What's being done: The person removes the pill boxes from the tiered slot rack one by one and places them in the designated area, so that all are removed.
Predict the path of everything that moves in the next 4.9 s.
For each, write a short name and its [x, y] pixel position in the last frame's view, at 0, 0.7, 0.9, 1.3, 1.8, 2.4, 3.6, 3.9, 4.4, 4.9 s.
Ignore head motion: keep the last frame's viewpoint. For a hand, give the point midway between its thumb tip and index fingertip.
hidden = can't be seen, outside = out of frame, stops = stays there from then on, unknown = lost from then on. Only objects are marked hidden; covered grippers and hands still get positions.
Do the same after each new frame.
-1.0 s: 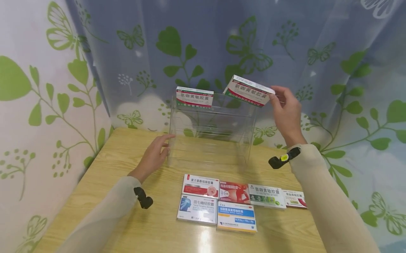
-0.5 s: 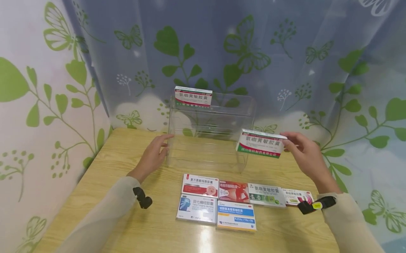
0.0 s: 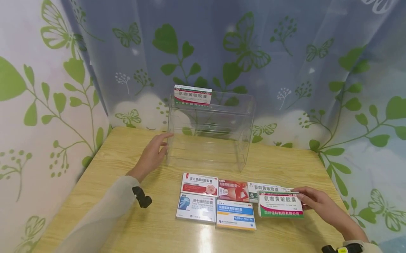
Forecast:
white, red and green pill box: [280, 204] [275, 218] [272, 220] stops
white, red and green pill box: [192, 96] [192, 96] [192, 96] [192, 96] [192, 96] [192, 96] [193, 99] [202, 92] [242, 98] [274, 136]
right hand: [289, 188] [286, 203] [286, 203] [290, 186] [277, 146] [245, 113] [208, 96] [217, 89] [258, 95] [289, 132]

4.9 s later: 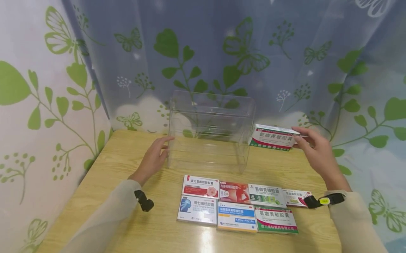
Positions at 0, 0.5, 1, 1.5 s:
white, red and green pill box: [274, 138] [301, 183] [320, 216] [315, 220]
right hand: [288, 133] [313, 173] [326, 200] [323, 206]

